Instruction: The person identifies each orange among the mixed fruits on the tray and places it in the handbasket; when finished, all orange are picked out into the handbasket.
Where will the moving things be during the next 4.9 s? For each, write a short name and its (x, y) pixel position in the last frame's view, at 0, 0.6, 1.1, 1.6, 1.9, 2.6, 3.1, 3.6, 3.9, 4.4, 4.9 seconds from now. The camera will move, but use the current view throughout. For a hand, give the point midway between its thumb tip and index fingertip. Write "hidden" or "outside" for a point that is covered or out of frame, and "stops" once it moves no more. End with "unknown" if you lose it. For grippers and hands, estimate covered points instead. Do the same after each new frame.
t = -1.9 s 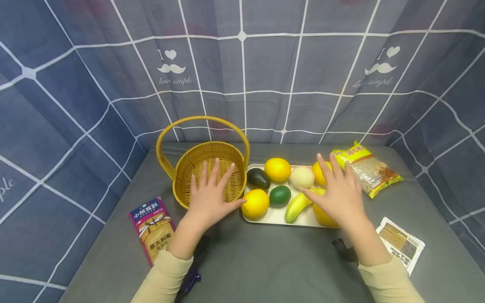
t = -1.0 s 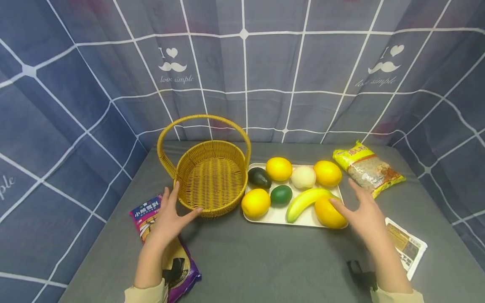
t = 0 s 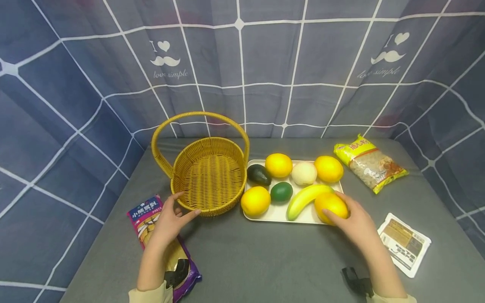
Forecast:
orange: (331, 208) (329, 205) (309, 183) (264, 174) (236, 176) (202, 179) (198, 183) (197, 186) (197, 189) stops
right hand: (331, 203) (331, 198) (312, 177) (263, 168) (232, 170) (196, 173) (191, 177) (189, 180) (193, 177) (208, 169) (249, 153)

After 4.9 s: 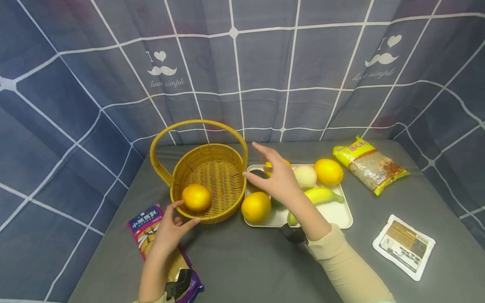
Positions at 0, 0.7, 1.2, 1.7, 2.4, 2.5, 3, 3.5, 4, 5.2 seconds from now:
orange: (328, 172) (328, 172) (328, 172) (329, 172) (329, 172) (330, 171) (321, 157) (283, 159) (247, 166) (206, 173)
right hand: (247, 158) (322, 143) (340, 150) (335, 162) (332, 166) (332, 165) (326, 152) (287, 155) (249, 162) (205, 168)

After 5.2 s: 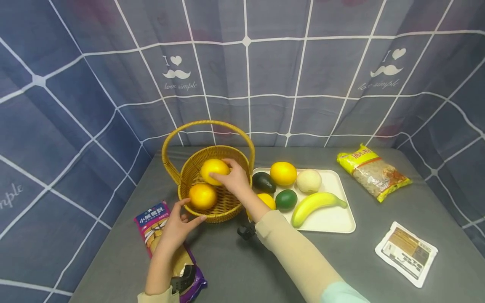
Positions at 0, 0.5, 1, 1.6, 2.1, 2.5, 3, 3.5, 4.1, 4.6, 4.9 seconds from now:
right hand: (214, 167) (214, 170) (214, 173) (215, 167) (231, 169) (252, 165) (281, 153) (285, 159) (286, 162) (283, 165) (279, 165)

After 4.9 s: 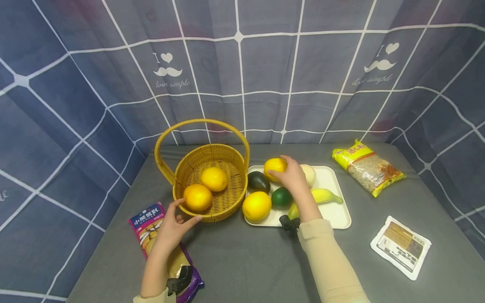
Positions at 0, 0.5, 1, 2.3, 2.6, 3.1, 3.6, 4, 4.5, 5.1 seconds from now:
orange: (276, 169) (273, 168) (274, 167) (266, 164) (251, 170) (224, 185) (217, 194) stops
right hand: (274, 163) (272, 163) (273, 164) (266, 160) (251, 166) (222, 183) (214, 192) stops

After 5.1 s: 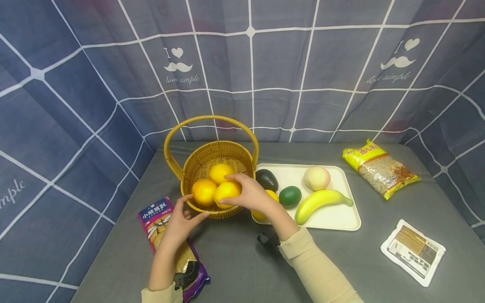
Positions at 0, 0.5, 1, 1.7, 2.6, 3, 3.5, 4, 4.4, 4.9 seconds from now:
orange: (260, 212) (260, 212) (260, 212) (260, 212) (261, 207) (260, 208) (262, 203) (236, 181) (212, 167) (201, 158)
right hand: (220, 190) (221, 190) (247, 186) (265, 198) (253, 206) (254, 206) (255, 199) (230, 175) (205, 161) (195, 152)

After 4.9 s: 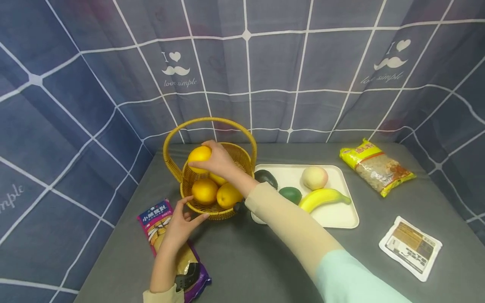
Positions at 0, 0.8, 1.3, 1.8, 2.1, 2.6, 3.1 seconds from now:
orange: (200, 159) (195, 158) (197, 162) (197, 168) (199, 171) stops
right hand: (193, 154) (189, 154) (191, 159) (190, 161) (190, 158) (188, 151) (206, 152)

